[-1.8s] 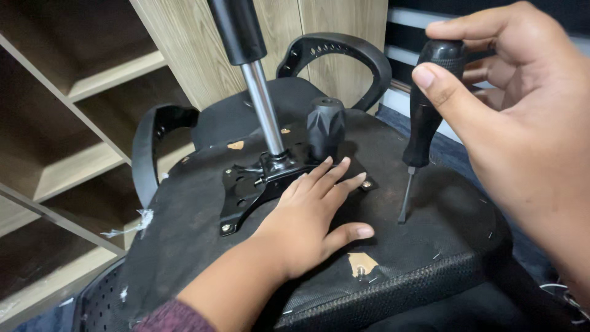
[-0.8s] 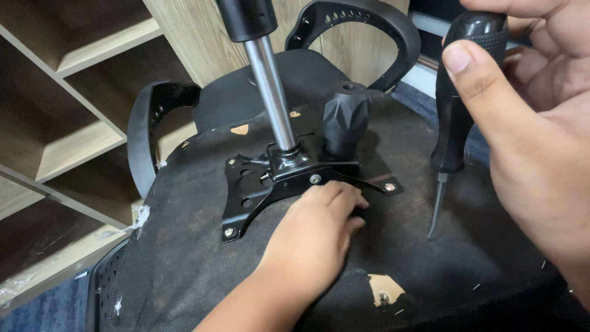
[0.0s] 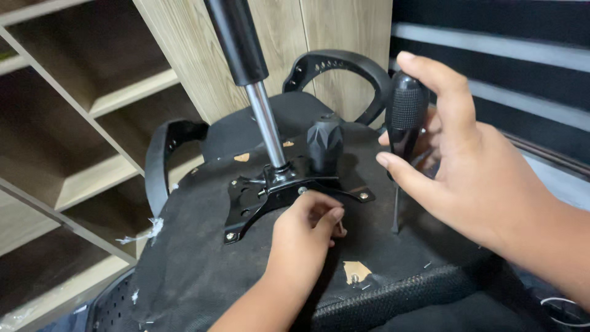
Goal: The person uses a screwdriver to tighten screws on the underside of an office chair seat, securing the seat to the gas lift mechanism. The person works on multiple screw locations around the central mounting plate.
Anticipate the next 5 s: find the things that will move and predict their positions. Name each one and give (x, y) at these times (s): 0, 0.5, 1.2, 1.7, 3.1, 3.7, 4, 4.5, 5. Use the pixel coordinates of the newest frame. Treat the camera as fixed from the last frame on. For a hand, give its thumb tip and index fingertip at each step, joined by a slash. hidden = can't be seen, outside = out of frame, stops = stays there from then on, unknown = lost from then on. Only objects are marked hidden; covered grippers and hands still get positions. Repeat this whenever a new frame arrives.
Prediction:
black-handled flathead screwdriver: (401, 150) (412, 158) (402, 159) (397, 164) (378, 150) (349, 172) (356, 166) (326, 180) (325, 176)
small metal screw: (340, 226) (336, 260) (338, 266) (339, 272) (333, 271) hidden hidden hidden hidden
left hand: (339, 213)/(338, 212) (330, 246)/(329, 244) (338, 273)/(336, 263) (341, 284)/(332, 274) (344, 280)/(336, 266) (341, 264)/(330, 245) (343, 264)/(339, 262) (335, 267)/(332, 268) (332, 275)/(330, 271)
right hand: (387, 162)/(414, 63) (402, 170)/(433, 65) (395, 173)/(423, 65) (387, 180)/(409, 70) (365, 177)/(401, 26) (334, 195)/(347, 43) (344, 187)/(358, 37) (317, 140)/(280, 58) (287, 106)/(288, 76)

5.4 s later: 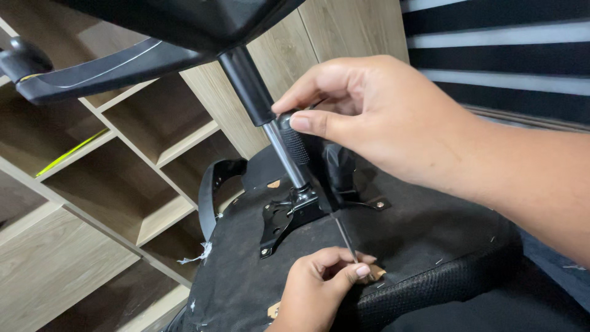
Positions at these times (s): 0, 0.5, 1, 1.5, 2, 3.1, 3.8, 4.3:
black-handled flathead screwdriver: (319, 186) (325, 189) (321, 188) (321, 187) (324, 190) (328, 187) (334, 181) (333, 182)
left hand: (364, 268)/(366, 267) (364, 268)/(366, 269) (362, 264)/(367, 262) (360, 266)/(366, 261) (365, 274)/(363, 278) (371, 269)/(366, 269) (364, 270)/(370, 265) (367, 280)/(368, 264)
right hand: (292, 123)/(278, 116) (298, 153)/(279, 128) (293, 149)/(276, 121) (291, 153)/(278, 122) (296, 148)/(291, 128) (305, 153)/(286, 124) (315, 137)/(296, 108) (313, 139)/(293, 108)

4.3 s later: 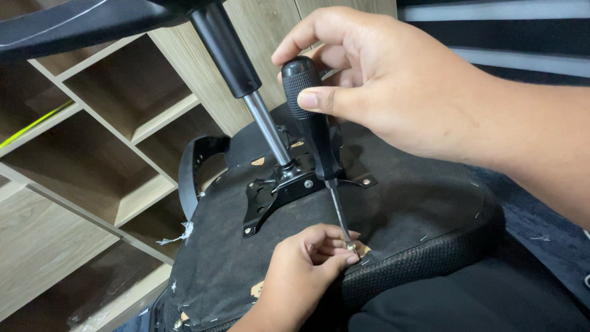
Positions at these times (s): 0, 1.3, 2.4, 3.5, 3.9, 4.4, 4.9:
black-handled flathead screwdriver: (321, 149) (320, 151) (319, 151) (314, 154) (314, 153) (312, 158) (305, 157)
left hand: (353, 255)/(355, 239) (353, 253)/(354, 243) (353, 254)/(353, 244) (354, 244)/(352, 244) (349, 238)/(352, 243) (354, 243)/(354, 242) (356, 250)/(355, 246)
right hand: (300, 101)/(278, 65) (297, 103)/(279, 64) (295, 102)/(279, 65) (276, 123)/(265, 92) (272, 98)/(266, 88) (271, 116)/(257, 84) (277, 110)/(245, 73)

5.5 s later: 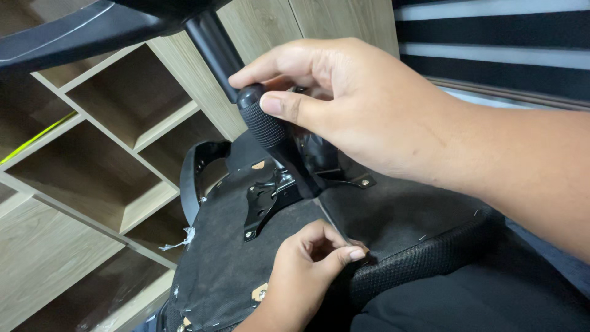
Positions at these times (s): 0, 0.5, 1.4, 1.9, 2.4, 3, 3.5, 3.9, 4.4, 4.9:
black-handled flathead screwdriver: (295, 166) (311, 180) (332, 139) (331, 144) (339, 142) (339, 137) (328, 147) (336, 149) (319, 154) (315, 176)
small metal screw: hidden (372, 252) (355, 231) (363, 234) (360, 236) (357, 240) (359, 244) (361, 247) (364, 251) (367, 251)
left hand: (359, 251)/(348, 251) (371, 266)/(362, 248) (368, 240)/(356, 235) (373, 244)/(354, 235) (370, 241)/(360, 237) (364, 244)/(357, 239) (359, 239)/(355, 236) (365, 245)/(360, 239) (362, 242)/(360, 241) (363, 241)/(362, 234)
right hand: (269, 115)/(235, 88) (273, 133)/(257, 112) (325, 68)/(319, 41) (328, 70)/(329, 41) (340, 57)/(341, 30) (340, 48)/(343, 18) (320, 65)/(319, 37) (330, 73)/(327, 46) (313, 102)/(298, 62) (292, 149)/(285, 108)

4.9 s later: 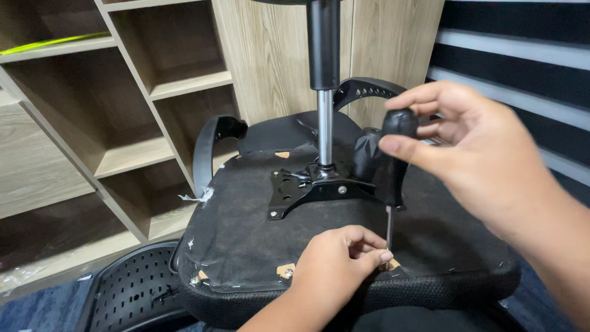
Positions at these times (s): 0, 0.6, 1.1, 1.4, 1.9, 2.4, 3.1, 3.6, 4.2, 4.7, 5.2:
black-handled flathead screwdriver: (394, 180) (404, 163) (392, 166) (379, 168) (385, 166) (377, 166) (388, 167) (403, 164) (397, 163) stops
left hand: (388, 255)/(383, 249) (387, 258)/(381, 253) (389, 258)/(382, 253) (389, 259)/(383, 253) (389, 257)/(385, 250) (388, 260)/(388, 250) (404, 260)/(394, 260) (401, 261)/(392, 259) (401, 246)/(392, 245) (402, 251)/(400, 250) (405, 252)/(398, 252)
right hand: (383, 148)/(387, 110) (414, 117)/(416, 77) (401, 120)/(392, 83) (374, 126)/(365, 91) (371, 130)/(387, 94) (376, 123)/(356, 90) (384, 135)/(373, 87) (403, 131)/(401, 78) (413, 104)/(397, 79) (393, 104)/(397, 84) (383, 114)/(394, 89)

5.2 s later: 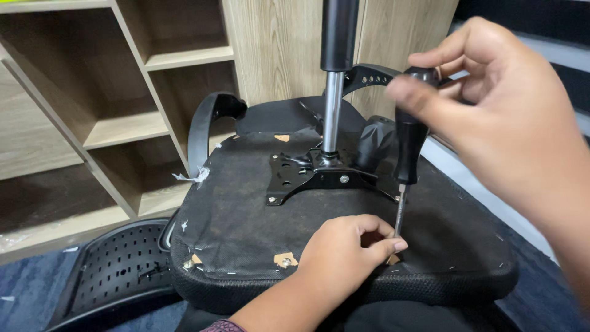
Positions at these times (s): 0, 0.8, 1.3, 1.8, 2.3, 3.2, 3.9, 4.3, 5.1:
black-handled flathead screwdriver: (408, 153) (413, 149) (409, 151) (396, 148) (384, 155) (396, 175) (410, 155) (405, 152) (396, 156)
left hand: (403, 245)/(395, 244) (397, 247)/(394, 246) (402, 240)/(393, 245) (395, 241)/(392, 242) (399, 245)/(393, 246) (399, 259)/(401, 253) (398, 252)/(391, 241) stops
right hand: (400, 98)/(415, 71) (424, 81)/(437, 60) (426, 77)/(430, 60) (420, 83)/(410, 59) (394, 93)/(373, 62) (377, 133)/(397, 102) (402, 118)/(422, 65) (400, 111)/(428, 57) (399, 115)/(398, 65)

